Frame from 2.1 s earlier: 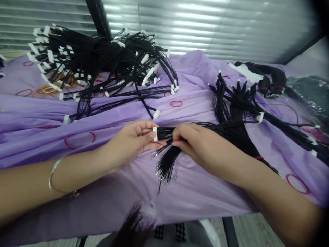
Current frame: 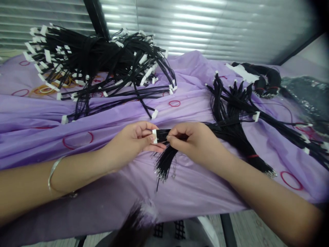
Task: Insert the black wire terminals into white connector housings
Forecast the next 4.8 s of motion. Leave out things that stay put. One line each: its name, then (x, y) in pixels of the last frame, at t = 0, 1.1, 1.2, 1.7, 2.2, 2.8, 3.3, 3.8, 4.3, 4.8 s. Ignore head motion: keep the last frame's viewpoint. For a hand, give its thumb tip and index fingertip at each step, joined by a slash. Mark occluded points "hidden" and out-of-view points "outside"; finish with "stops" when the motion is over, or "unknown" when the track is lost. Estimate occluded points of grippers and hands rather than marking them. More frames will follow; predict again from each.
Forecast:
black wire harness with white connectors: (207, 126) (208, 126) (207, 126) (209, 126) (205, 126) (208, 125) (210, 125) (222, 120) (222, 122) (316, 122)
left hand: (162, 136)/(160, 132) (161, 136)/(162, 133) (161, 136)/(162, 133) (159, 135)/(160, 131) (157, 133)/(159, 129) (159, 135)/(159, 129) (158, 134)/(158, 129) (161, 131)/(162, 125) (168, 183)/(179, 157) (166, 181)/(178, 151)
right hand: (173, 140)/(172, 146) (167, 139)/(166, 141) (167, 138)/(166, 143) (176, 131)/(175, 134) (169, 151)/(165, 154) (174, 137)/(174, 141) (172, 141)/(174, 146) (181, 130)/(177, 130) (234, 115)/(228, 116) (292, 107)/(293, 113)

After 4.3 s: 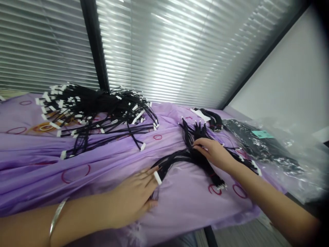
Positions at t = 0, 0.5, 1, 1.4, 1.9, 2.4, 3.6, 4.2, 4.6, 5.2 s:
black wire harness with white connectors: (189, 151) (230, 149) (230, 149) hidden hidden hidden hidden hidden hidden hidden
black wire harness with white connectors: hidden hidden hidden hidden hidden (131, 115) (168, 152) stops
left hand: (155, 203)/(163, 181) (154, 203)/(162, 176) (155, 213)/(164, 181) (156, 219)/(162, 181) (155, 208)/(161, 196) (150, 174)/(155, 172) (145, 156)/(147, 154) (142, 155)/(143, 152) (142, 152)/(145, 153) (143, 151)/(146, 154)
right hand: (195, 146)/(193, 146) (228, 139)/(230, 142) (180, 139)/(179, 136) (188, 133)/(187, 129) (127, 125)/(128, 121) (135, 112)/(134, 116) (167, 166)/(164, 166) (154, 173)/(153, 175) (154, 181)/(154, 182) (155, 183)/(155, 184)

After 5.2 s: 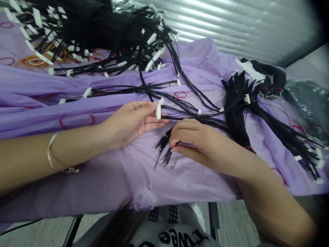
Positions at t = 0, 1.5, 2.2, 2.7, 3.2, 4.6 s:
black wire harness with white connectors: (202, 116) (210, 116) (211, 116) (212, 115) (213, 116) (213, 120)
left hand: (160, 106)/(164, 111) (170, 125)/(170, 124) (170, 125)/(172, 126) (168, 124)/(172, 124) (170, 126)/(173, 127) (167, 122)/(172, 120)
right hand: (174, 149)/(173, 150) (179, 127)/(177, 133) (179, 127)/(177, 134) (181, 126)/(178, 133) (177, 128)/(174, 135) (179, 123)/(176, 126)

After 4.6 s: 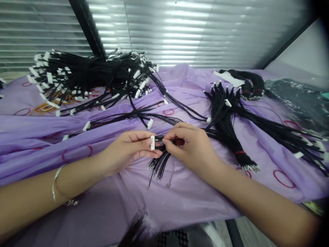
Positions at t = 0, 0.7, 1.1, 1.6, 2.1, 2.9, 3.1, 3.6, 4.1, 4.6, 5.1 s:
left hand: (155, 142)/(160, 139) (156, 139)/(159, 139) (149, 132)/(150, 134) (153, 136)/(155, 137) (155, 138)/(158, 137) (157, 141)/(160, 141) (157, 141)/(161, 140) (157, 142)/(160, 141) (157, 143)/(161, 141) stops
right hand: (167, 140)/(164, 143) (165, 142)/(162, 142) (166, 164)/(165, 166) (168, 157)/(162, 159) (172, 141)/(172, 145) (170, 143)/(170, 149) (169, 143)/(169, 149) (169, 142)/(168, 148) (169, 143)/(168, 149) (167, 144)/(167, 150) (164, 143)/(165, 150)

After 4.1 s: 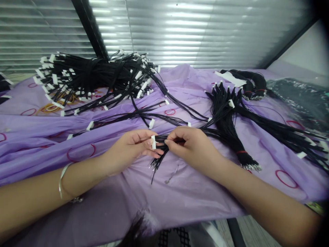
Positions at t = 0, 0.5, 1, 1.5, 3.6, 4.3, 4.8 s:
black wire harness with white connectors: (197, 129) (197, 129) (196, 132) (196, 131) (192, 129) (190, 126) (193, 126)
left hand: (159, 143)/(162, 141) (158, 142)/(162, 141) (159, 143)/(164, 141) (160, 144)/(164, 142) (154, 137)/(156, 137) (152, 135)/(153, 133) (157, 138)/(159, 136)
right hand: (170, 142)/(169, 148) (169, 144)/(168, 150) (166, 143)/(166, 149) (166, 142)/(166, 146) (207, 169)/(203, 172) (165, 159)/(163, 163) (168, 141)/(168, 146)

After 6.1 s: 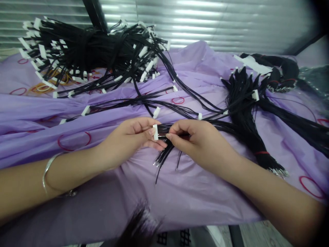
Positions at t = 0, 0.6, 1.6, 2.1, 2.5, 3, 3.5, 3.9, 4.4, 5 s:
black wire harness with white connectors: (208, 120) (208, 120) (212, 118) (211, 118) (212, 118) (211, 120) (211, 120) (220, 120) (219, 119) (210, 122)
left hand: (162, 132)/(166, 130) (162, 133)/(170, 130) (158, 126)/(161, 123) (157, 126)/(160, 123) (158, 126)/(161, 124) (159, 126)/(162, 121) (160, 127)/(163, 124) (157, 135)/(169, 128) (163, 130)/(167, 129) (155, 128)/(158, 122)
right hand: (171, 137)/(171, 144) (167, 136)/(169, 145) (175, 131)/(172, 133) (173, 129)/(169, 131) (173, 126)/(170, 129) (169, 132)/(169, 137) (167, 132)/(168, 138) (175, 134)/(170, 121) (181, 122)/(171, 117) (171, 147)/(169, 149)

